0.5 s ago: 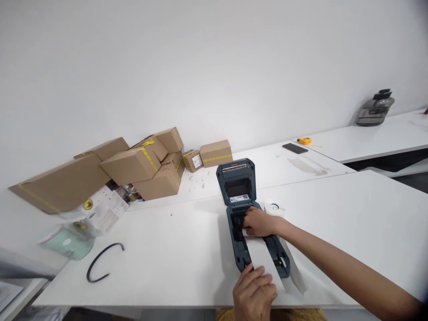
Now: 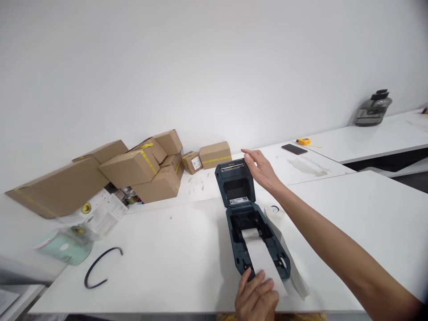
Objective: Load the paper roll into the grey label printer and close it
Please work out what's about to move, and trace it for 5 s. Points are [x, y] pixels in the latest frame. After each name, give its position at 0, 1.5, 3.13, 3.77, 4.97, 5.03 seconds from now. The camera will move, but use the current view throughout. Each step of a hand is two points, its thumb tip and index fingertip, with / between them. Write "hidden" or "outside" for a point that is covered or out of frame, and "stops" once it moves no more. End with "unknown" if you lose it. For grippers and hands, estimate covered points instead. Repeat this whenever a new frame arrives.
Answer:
grey label printer: [249, 226] [256, 240] [256, 236] [255, 236] [251, 228] [251, 228]
left hand: [271, 297]/[278, 295] [243, 250]/[231, 239] unknown
right hand: [246, 153]/[241, 149] [270, 239]/[271, 223] [270, 263]/[257, 247] [279, 256]/[275, 231] [245, 159]/[244, 155] [250, 161]/[249, 154]

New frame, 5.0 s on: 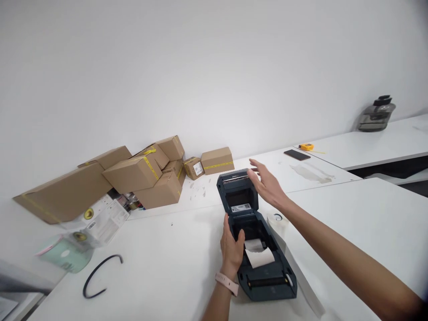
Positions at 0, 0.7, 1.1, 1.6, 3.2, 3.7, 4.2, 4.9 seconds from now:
small white paper roll: [253, 245] [252, 246] [269, 236] [305, 245] stops
large white label roll: [277, 221] [277, 221] [277, 221] [277, 221] [252, 236] [252, 240] [251, 239] hidden
left hand: [241, 230]/[227, 214] [236, 231]/[226, 214] [235, 230]/[227, 214] [235, 229]/[228, 215] [231, 227]/[239, 228] [242, 236]/[239, 228] [242, 237]/[239, 228] [216, 245]/[216, 232]
right hand: [252, 170]/[250, 163] [253, 248]/[252, 244] [272, 244]/[259, 232] [306, 249]/[298, 238] [257, 251]/[242, 231] [253, 254]/[240, 232] unknown

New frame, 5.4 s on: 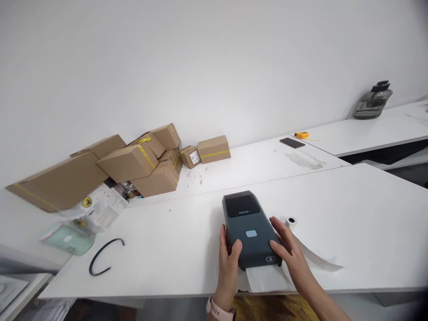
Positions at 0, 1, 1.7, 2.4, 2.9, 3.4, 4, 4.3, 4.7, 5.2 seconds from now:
grey label printer: [249, 229] [251, 230] [250, 231] [250, 230] [250, 228] [245, 220] stops
large white label roll: hidden hidden hidden hidden hidden [245, 218] [245, 218] [243, 218] [245, 220] [279, 192]
left hand: [235, 237]/[223, 225] [262, 293]/[268, 302] [273, 284]/[277, 296] [240, 257]/[227, 238] [234, 255]/[225, 235] [226, 206]/[219, 200] [229, 212]/[221, 199] [229, 212]/[222, 198] [228, 211]/[221, 200] [229, 212]/[223, 202]
right hand: [272, 237]/[271, 218] [280, 250]/[263, 236] [271, 252]/[259, 238] [263, 254]/[255, 235] [281, 246]/[269, 224] [240, 160]/[238, 154] [247, 179]/[242, 176] [245, 227]/[232, 209] [249, 233]/[235, 216] [283, 200]/[269, 180]

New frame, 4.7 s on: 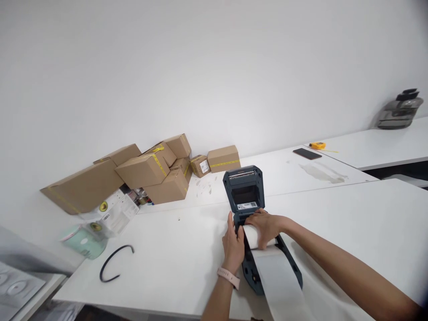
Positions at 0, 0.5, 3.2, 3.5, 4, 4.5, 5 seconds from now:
grey label printer: [255, 233] [258, 234] [257, 228] [257, 228] [260, 228] [265, 242] [264, 248]
large white label roll: [257, 235] [296, 208] [286, 212] stops
left hand: [240, 225]/[231, 212] [240, 225]/[234, 214] [251, 251]/[253, 230] [272, 275]/[276, 279] [274, 296]/[286, 301] [274, 301]/[286, 302] [276, 308]/[281, 303]
right hand: [262, 250]/[247, 231] [301, 217]/[284, 194] [263, 239]/[260, 239] [258, 226]/[254, 227] [260, 164]/[250, 169] [284, 260]/[276, 240] [286, 269]/[294, 241]

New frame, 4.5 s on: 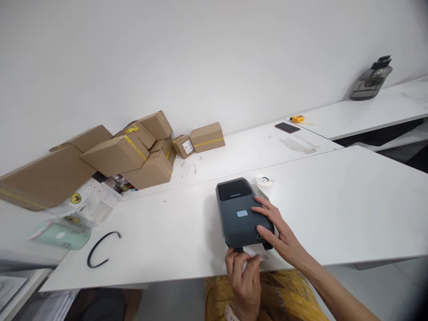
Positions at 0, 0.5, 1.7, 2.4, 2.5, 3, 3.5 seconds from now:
left hand: [250, 259]/[260, 258] [251, 265]/[255, 260] [233, 241]/[220, 228] [253, 258]/[262, 284] [235, 260]/[248, 284] [227, 239]/[219, 224] [203, 194]/[203, 188]
right hand: [259, 226]/[253, 210] [261, 232]/[269, 208] [264, 232]/[267, 212] [263, 238]/[257, 225] [254, 236]/[247, 223] [258, 237]/[253, 217] [247, 174]/[241, 157]

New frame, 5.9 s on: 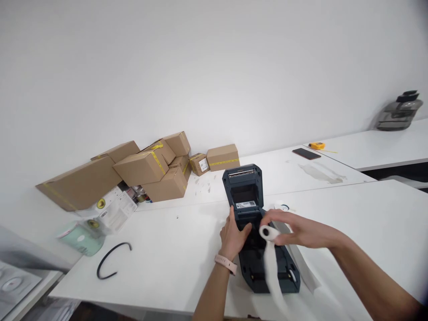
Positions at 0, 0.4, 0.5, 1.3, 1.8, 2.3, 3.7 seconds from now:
grey label printer: [256, 233] [258, 233] [258, 233] [257, 233] [256, 233] [257, 232] [262, 246]
small white paper roll: [269, 234] [321, 249] [320, 246] [316, 247] stops
large white label roll: [283, 210] [283, 210] [283, 210] [284, 211] [255, 231] [255, 234] hidden
left hand: [250, 225]/[232, 206] [252, 226]/[235, 208] [252, 225]/[235, 209] [240, 228]/[245, 222] [239, 224]/[246, 223] [241, 226]/[246, 220] [235, 253]/[224, 238]
right hand: [277, 242]/[266, 231] [322, 253]/[315, 248] [319, 252]/[311, 246] [285, 218]/[278, 204] [265, 245]/[246, 225] [251, 246]/[242, 225] [281, 250]/[271, 236]

